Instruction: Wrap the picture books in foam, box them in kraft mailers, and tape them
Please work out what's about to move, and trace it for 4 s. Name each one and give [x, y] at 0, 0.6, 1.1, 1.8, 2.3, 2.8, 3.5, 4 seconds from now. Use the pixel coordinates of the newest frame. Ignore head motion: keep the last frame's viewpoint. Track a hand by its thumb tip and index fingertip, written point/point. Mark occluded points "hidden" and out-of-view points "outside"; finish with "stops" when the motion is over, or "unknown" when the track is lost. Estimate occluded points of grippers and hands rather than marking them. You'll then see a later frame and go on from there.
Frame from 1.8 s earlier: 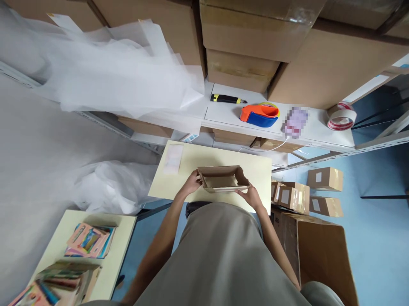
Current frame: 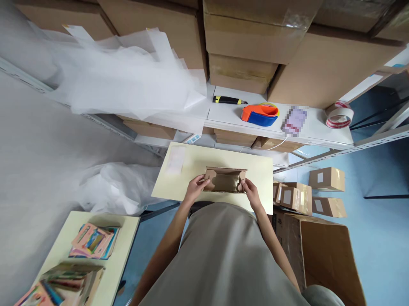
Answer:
left hand: [211, 179]/[209, 176] [204, 182]/[205, 176] [208, 180]/[205, 172] [209, 180]/[208, 175] [210, 181]/[212, 179] [209, 179]/[211, 177] [225, 148]/[228, 146] [244, 129]/[246, 130]
right hand: [243, 180]/[238, 180] [244, 186]/[244, 179] [241, 182]/[241, 179] [242, 183]/[240, 179] [242, 183]/[242, 181] [243, 183]/[242, 182] [254, 147]/[256, 138] [254, 121]/[261, 114]

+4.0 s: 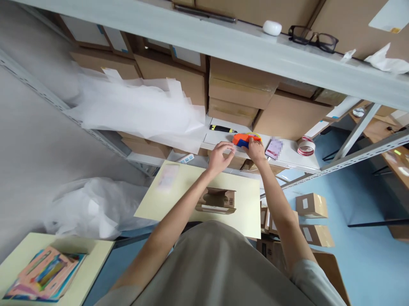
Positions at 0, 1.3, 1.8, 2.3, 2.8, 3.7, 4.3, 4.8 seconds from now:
small kraft cardboard box: [216, 201] [216, 201] [216, 201] [216, 201] [216, 201] [216, 201] [211, 197] [207, 195]
orange and blue tape dispenser: [247, 141] [217, 194] [215, 197] [216, 206] [220, 201] [208, 190] stops
left hand: [233, 150]/[234, 152] [204, 195]/[204, 188] [203, 198]/[207, 192] [201, 197]/[203, 200] [196, 195]/[199, 198] [198, 192]/[199, 199] [199, 196]/[195, 193] [208, 207]/[198, 188]
right hand: [242, 146]/[248, 141] [214, 206]/[221, 196] [215, 209]/[222, 197] [215, 215]/[223, 207] [216, 203]/[230, 203] [201, 192]/[217, 193] [202, 192]/[217, 193] [203, 194]/[218, 196]

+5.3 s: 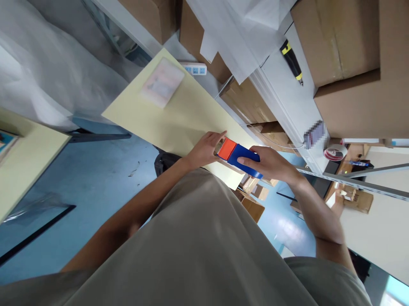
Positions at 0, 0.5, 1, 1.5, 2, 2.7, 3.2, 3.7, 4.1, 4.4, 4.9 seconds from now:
small kraft cardboard box: [220, 149] [223, 150] [226, 156] [228, 159] [228, 159] [229, 159] [228, 160] [231, 160] [235, 165] stops
orange and blue tape dispenser: [240, 157] [247, 160] [245, 163] [243, 166] [244, 168] [268, 182] [251, 174] [254, 172] [280, 146] [299, 113] [299, 107]
left hand: [227, 156]/[229, 131] [218, 150]/[224, 134] [215, 154]/[222, 137] [216, 148]/[217, 140] [217, 166]/[230, 145] [213, 164]/[228, 147] [213, 166]/[228, 148] [218, 169]/[232, 148] [269, 160]/[288, 147] [291, 135]/[310, 122] [223, 138]/[224, 129]
right hand: [236, 158]/[247, 163] [241, 160]/[254, 166] [237, 164]/[245, 169] [235, 165]/[242, 170] [236, 167]/[242, 171] [262, 179]/[268, 185] [247, 174]/[251, 174] [251, 171]/[254, 173] [280, 150]/[280, 152] [294, 120]/[300, 115] [265, 149]/[272, 142]

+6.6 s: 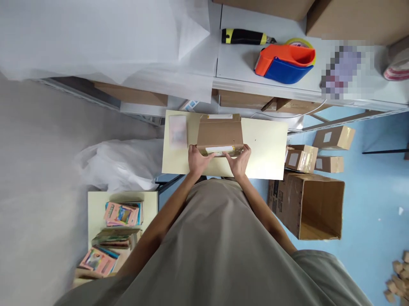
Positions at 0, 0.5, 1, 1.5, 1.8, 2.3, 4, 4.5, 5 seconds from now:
small kraft cardboard box: [220, 136] [214, 140] [214, 146] [218, 141] [215, 146] stops
foam-wrapped picture book: [178, 131] [178, 131] [178, 131] [178, 131] [178, 131] [178, 131] [175, 134] [155, 141] [198, 169]
left hand: [214, 153]/[201, 145] [200, 157]/[197, 149] [197, 145]/[198, 134] [200, 146]/[194, 137] [197, 147]/[193, 145] [190, 143]/[189, 143] [173, 140]/[172, 138] [148, 147]/[155, 147] [187, 168]/[186, 165]
right hand: [225, 151]/[242, 143] [221, 160]/[230, 157] [233, 147]/[236, 146] [236, 153]/[237, 152] [232, 152]/[234, 155] [239, 144]/[240, 148] [176, 139]/[179, 136] [161, 155]/[168, 144] [194, 168]/[196, 160]

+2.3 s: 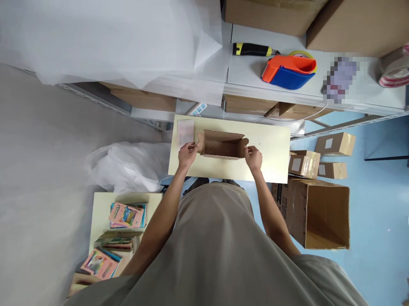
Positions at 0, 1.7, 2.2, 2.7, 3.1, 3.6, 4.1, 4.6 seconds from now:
foam-wrapped picture book: [185, 133] [183, 137] [166, 142] [209, 166] [228, 164] [229, 143] [230, 150] [229, 151]
left hand: [198, 144]/[196, 145] [180, 142]/[179, 141] [160, 146]/[165, 148] [197, 165]/[196, 163] [214, 165]/[214, 161] [215, 146]/[217, 141] [218, 149]/[222, 146] [217, 153]/[222, 150]
right hand: [245, 146]/[245, 150] [184, 141]/[186, 139] [171, 155]/[177, 145] [205, 164]/[207, 158] [228, 158]/[224, 157] [230, 150]/[233, 146] [243, 154]/[241, 145] [241, 154]/[240, 146]

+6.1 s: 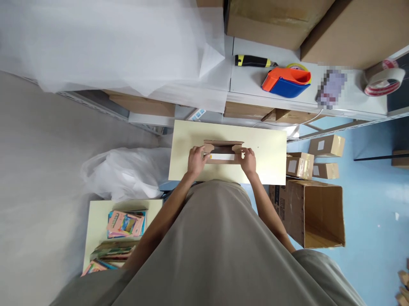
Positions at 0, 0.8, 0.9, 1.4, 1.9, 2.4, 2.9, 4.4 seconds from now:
small kraft cardboard box: [223, 153] [225, 154] [228, 153] [235, 156] [235, 155] [245, 157] [246, 158] [266, 162]
orange and blue tape dispenser: [286, 81] [286, 81] [286, 81] [286, 81] [286, 81] [286, 81] [286, 81] [274, 139]
left hand: [208, 154]/[206, 145] [209, 154]/[210, 147] [211, 153]/[212, 146] [221, 154]/[221, 151] [220, 152]/[221, 150] [232, 155]/[231, 154] [231, 155]/[229, 154] [261, 148]/[264, 148]
right hand: [239, 154]/[239, 148] [242, 157]/[240, 152] [244, 156]/[242, 153] [252, 159]/[251, 158] [252, 156]/[250, 157] [260, 157]/[259, 158] [262, 157]/[260, 159] [271, 139]/[273, 133]

